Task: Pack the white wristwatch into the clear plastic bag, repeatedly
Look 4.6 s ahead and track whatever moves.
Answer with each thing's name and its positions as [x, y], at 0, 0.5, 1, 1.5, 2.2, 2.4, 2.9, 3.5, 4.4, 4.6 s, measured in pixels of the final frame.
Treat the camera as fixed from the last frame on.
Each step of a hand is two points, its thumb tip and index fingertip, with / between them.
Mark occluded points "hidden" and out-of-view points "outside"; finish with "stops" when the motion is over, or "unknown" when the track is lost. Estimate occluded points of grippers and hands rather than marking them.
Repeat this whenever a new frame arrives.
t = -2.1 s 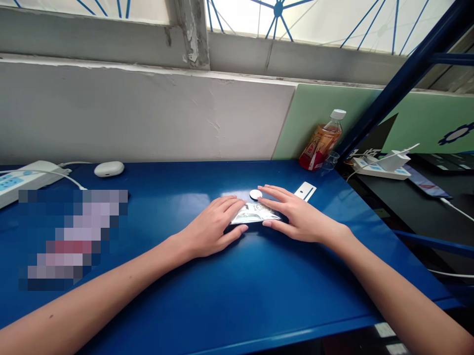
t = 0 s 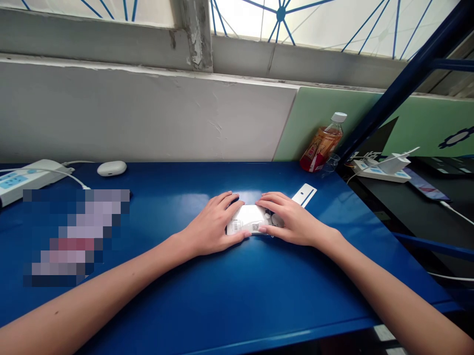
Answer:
white wristwatch: hidden hidden hidden hidden hidden hidden [266, 212] [272, 211] [279, 202] [280, 200]
right hand: [259, 232]/[255, 208] [272, 219]/[258, 210] [268, 219]/[259, 217] [274, 217]/[260, 216] [271, 223]/[261, 209] [267, 224]/[259, 212] [272, 217]/[264, 214] [269, 223]/[261, 209] [266, 212]/[274, 211] [268, 207]/[275, 207]

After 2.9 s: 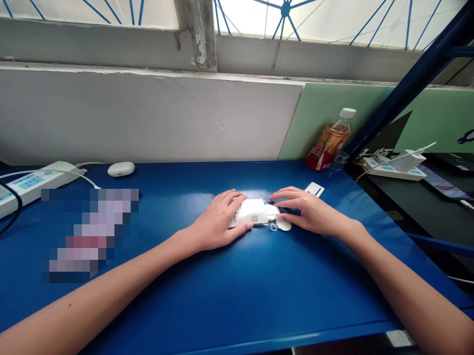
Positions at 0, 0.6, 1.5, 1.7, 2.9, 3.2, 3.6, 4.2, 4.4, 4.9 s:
clear plastic bag with white label: [252, 213] [252, 213] [253, 216] [252, 216] [235, 209] stops
white wristwatch: [272, 211] [278, 210] [285, 201] [286, 199] [290, 194] [256, 181] [260, 183] [261, 182] [261, 182] [276, 174]
left hand: [251, 226]/[249, 201] [253, 228]/[251, 204] [254, 231]/[252, 203] [254, 231]/[251, 204] [291, 251]/[295, 248] [270, 210]/[285, 228] [269, 214]/[281, 227] [266, 213]/[281, 229] [268, 212]/[280, 229] [266, 204]/[271, 212]
right hand: [278, 216]/[270, 212] [275, 222]/[267, 208] [272, 211]/[281, 209] [274, 206]/[281, 205] [295, 182]/[277, 173] [259, 167]/[244, 159] [261, 176]/[242, 174] [270, 171]/[241, 175] [269, 173]/[241, 175] [278, 161]/[271, 168]

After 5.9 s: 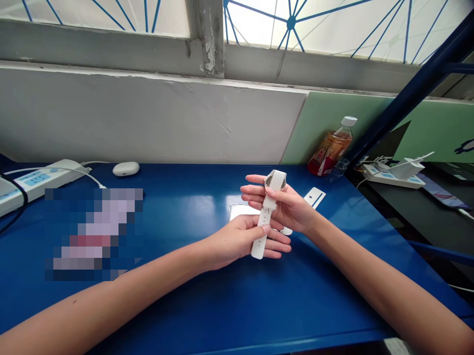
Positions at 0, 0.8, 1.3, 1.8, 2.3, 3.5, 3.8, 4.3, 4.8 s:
clear plastic bag with white label: [244, 211] [244, 211] [244, 211] [244, 211] [244, 211] [244, 211] [244, 211] [259, 221] [255, 215]
white wristwatch: [275, 183] [280, 177] [262, 195] [264, 197] [270, 198] [253, 171] [264, 195] [282, 200] [288, 205]
left hand: [284, 227]/[287, 235] [285, 253]/[284, 214] [277, 220]/[276, 216] [279, 221]/[280, 234] [278, 220]/[279, 233] [255, 192]/[259, 195] [251, 210]/[262, 203] [260, 234]/[261, 197] [256, 228]/[257, 204]
right hand: [264, 188]/[251, 178] [287, 167]/[267, 162] [258, 190]/[260, 186] [281, 172]/[253, 181] [289, 177]/[269, 186] [276, 177]/[264, 179] [272, 183]/[259, 186] [285, 200]/[283, 198] [296, 199]/[291, 201]

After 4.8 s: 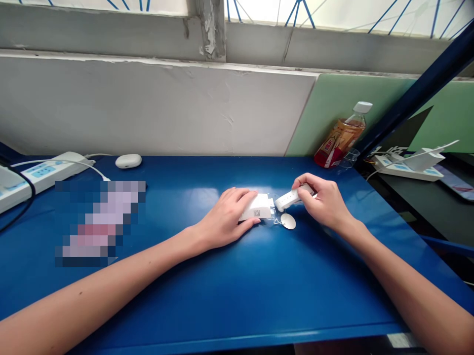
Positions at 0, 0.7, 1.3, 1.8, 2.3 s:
white wristwatch: [293, 197] [275, 206] [272, 209] hidden hidden
right hand: [301, 191]/[296, 193] [281, 202]/[281, 196] [284, 205]/[274, 189] [283, 214]/[269, 193] [287, 200]/[278, 194]

